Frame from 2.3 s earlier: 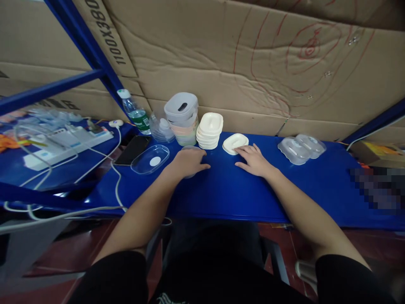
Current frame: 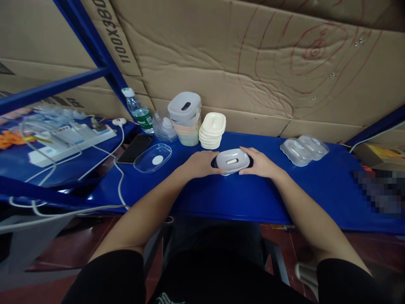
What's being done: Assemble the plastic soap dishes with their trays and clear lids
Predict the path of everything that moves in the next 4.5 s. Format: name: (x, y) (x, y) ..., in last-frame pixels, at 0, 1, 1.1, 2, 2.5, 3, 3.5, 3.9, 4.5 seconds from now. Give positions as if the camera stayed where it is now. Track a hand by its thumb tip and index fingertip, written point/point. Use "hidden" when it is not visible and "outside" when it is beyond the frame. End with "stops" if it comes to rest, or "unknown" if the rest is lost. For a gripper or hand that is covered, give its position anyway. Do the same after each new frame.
clear plastic lid: (153, 157) (153, 157) (153, 157) (222, 145) (236, 148) (232, 160) (230, 164) stops
left hand: (225, 173)/(223, 157) (202, 149)/(194, 151) (190, 147)/(180, 147) (215, 149)/(212, 139) (222, 155)/(223, 131) (224, 159)/(225, 147) (224, 162)/(218, 162) stops
right hand: (238, 175)/(237, 147) (238, 181)/(236, 150) (238, 181)/(236, 150) (233, 183)/(235, 144) (240, 162)/(250, 131) (236, 177)/(238, 146) (238, 178)/(235, 148) (238, 179)/(235, 150) (235, 181)/(230, 151)

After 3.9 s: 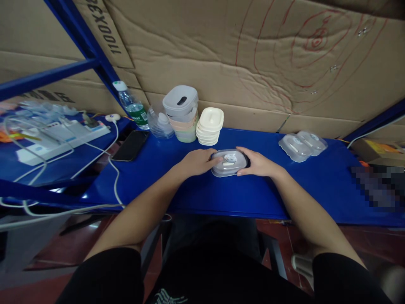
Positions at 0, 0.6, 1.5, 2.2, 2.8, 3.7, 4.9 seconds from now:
grey slotted soap dish: (228, 164) (228, 163) (258, 147) (270, 138) (272, 141) stops
clear plastic lid: (229, 160) (229, 160) (258, 144) (270, 135) (271, 139) stops
cream soap tray: (211, 117) (211, 117) (211, 117) (211, 120) (232, 144) (229, 162) (226, 164)
left hand: (223, 158)/(217, 158) (223, 158)/(215, 160) (222, 158)/(216, 151) (211, 138)/(210, 126) (210, 146)/(214, 140) (185, 119)/(169, 100) (181, 115)/(169, 107)
right hand: (236, 176)/(233, 147) (233, 177)/(228, 148) (256, 153)/(264, 135) (250, 150)/(255, 140) (255, 146)/(257, 126) (230, 180)/(224, 163) (230, 181)/(223, 162)

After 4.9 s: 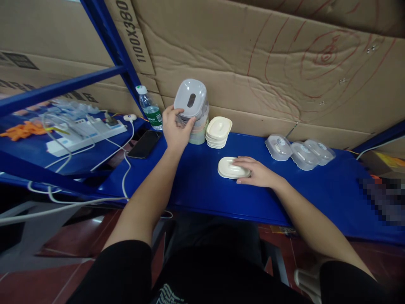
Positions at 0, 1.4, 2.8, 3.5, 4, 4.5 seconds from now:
cream soap tray: (233, 167) (233, 176) hidden hidden hidden hidden
grey slotted soap dish: (190, 100) (234, 165) stops
clear plastic lid: hidden hidden hidden hidden (172, 123) (168, 82)
left hand: (194, 118)/(183, 110) (218, 170)/(223, 159) (222, 175)/(229, 152) (177, 119)/(171, 109) (181, 125)/(174, 115) (170, 111)/(165, 107)
right hand: (236, 184)/(230, 165) (241, 182)/(238, 152) (239, 178)/(239, 148) (240, 179)/(238, 151) (239, 180)/(237, 152) (240, 177)/(240, 146)

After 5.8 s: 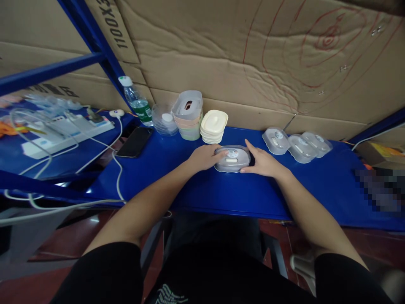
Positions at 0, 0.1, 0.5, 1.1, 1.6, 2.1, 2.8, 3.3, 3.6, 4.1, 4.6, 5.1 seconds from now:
grey slotted soap dish: (232, 160) (232, 160) (231, 160) (231, 160) (249, 143) (250, 143) (251, 142) stops
clear plastic lid: (232, 156) (232, 157) (231, 156) (231, 156) (249, 141) (250, 140) (251, 139) stops
cream soap tray: (215, 121) (215, 121) (215, 121) (215, 121) (215, 121) (215, 121) (215, 121) (215, 121) (215, 118) (225, 165) (222, 173) (230, 170)
grey slotted soap dish: (188, 105) (188, 105) (188, 105) (188, 105) (188, 105) (188, 105) (188, 105) (188, 105) (188, 105) (188, 105) (193, 97) (232, 133)
left hand: (227, 152)/(222, 154) (226, 152)/(221, 154) (224, 150)/(219, 154) (224, 150)/(219, 155) (139, 121)/(125, 114) (156, 139)/(141, 131) (167, 117)/(165, 106) (181, 123)/(178, 110) (185, 123)/(182, 113) (185, 122)/(181, 118) (186, 117)/(181, 115) (212, 132)/(210, 142)
right hand: (240, 173)/(241, 140) (240, 173)/(241, 139) (239, 174)/(237, 144) (239, 172)/(235, 145) (243, 153)/(257, 132) (240, 157)/(251, 134) (233, 155)/(238, 135) (214, 137)/(211, 127) (216, 132)/(212, 128) (235, 149)/(236, 145) (227, 172)/(232, 167) (237, 148)/(251, 126)

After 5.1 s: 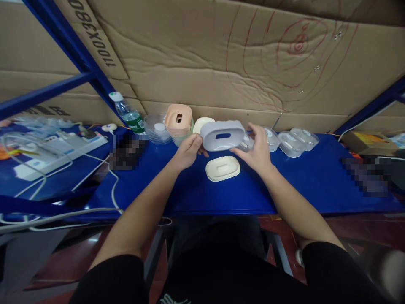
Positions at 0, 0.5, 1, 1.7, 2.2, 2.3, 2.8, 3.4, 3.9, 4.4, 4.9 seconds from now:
grey slotted soap dish: (223, 136) (224, 154) (223, 165) (219, 166) (219, 160) stops
clear plastic lid: hidden hidden hidden hidden hidden hidden hidden hidden (154, 125) (186, 140) (220, 157)
left hand: (203, 137)/(203, 147) (208, 142)/(210, 153) (215, 163)/(215, 163) (211, 161)/(209, 164) (213, 157)/(212, 155) (213, 158)/(214, 152) (214, 161)/(214, 155) (160, 128)/(159, 120) (162, 130)/(158, 129) unknown
right hand: (229, 149)/(240, 128) (226, 171)/(225, 136) (231, 178)/(221, 151) (224, 179)/(217, 153) (223, 175)/(218, 150) (222, 173)/(218, 149) (222, 175)/(218, 147) (222, 175)/(219, 149) (222, 177)/(218, 150) (221, 168)/(225, 134) (222, 173)/(219, 141)

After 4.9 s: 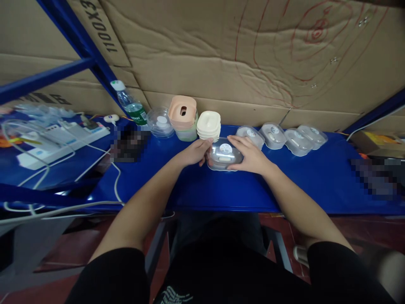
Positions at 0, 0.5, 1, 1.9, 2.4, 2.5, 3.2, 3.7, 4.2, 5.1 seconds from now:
grey slotted soap dish: (273, 136) (273, 136) (273, 136) (273, 136) (273, 136) (273, 136) (273, 136) (308, 139) stops
clear plastic lid: (273, 134) (273, 134) (273, 134) (273, 134) (273, 134) (273, 134) (273, 134) (308, 137) stops
grey slotted soap dish: (251, 139) (251, 139) (251, 139) (251, 139) (251, 139) (251, 139) (277, 133) (287, 134) (290, 136) (290, 136)
clear plastic lid: (251, 136) (251, 136) (251, 136) (251, 136) (251, 136) (251, 136) (277, 130) (287, 131) (290, 134) (290, 134)
grey slotted soap dish: (223, 159) (229, 162) (224, 159) (229, 153) (239, 140) (241, 137) (254, 133) (263, 133) (266, 132) (272, 134)
clear plastic lid: (225, 153) (229, 159) (224, 157) (229, 151) (239, 137) (241, 135) (255, 131) (263, 131) (266, 130) (272, 132)
cream soap tray: (209, 121) (209, 121) (209, 121) (209, 121) (209, 121) (209, 121) (209, 121) (209, 121) (209, 121) (230, 144)
lidded grey soap dish: (297, 142) (297, 142) (297, 142) (297, 142) (297, 142) (297, 142) (297, 142) (334, 152) stops
lidded grey soap dish: (313, 137) (313, 137) (313, 137) (313, 137) (313, 137) (313, 137) (313, 137) (339, 137) stops
left hand: (216, 137)/(211, 153) (218, 148)/(209, 158) (215, 148)/(207, 157) (216, 144)/(210, 155) (219, 151)/(213, 155) (219, 152)/(213, 154) (219, 153)/(215, 151) (219, 154)/(214, 150) (218, 153)/(215, 148) (219, 153)/(217, 146)
right hand: (227, 169)/(225, 136) (231, 171)/(225, 146) (226, 172)/(222, 144) (233, 166)/(224, 149) (237, 150)/(238, 133) (238, 147)/(241, 131) (251, 139)/(256, 126) (261, 141)/(265, 127) (254, 140)/(263, 125) (255, 128)/(250, 123)

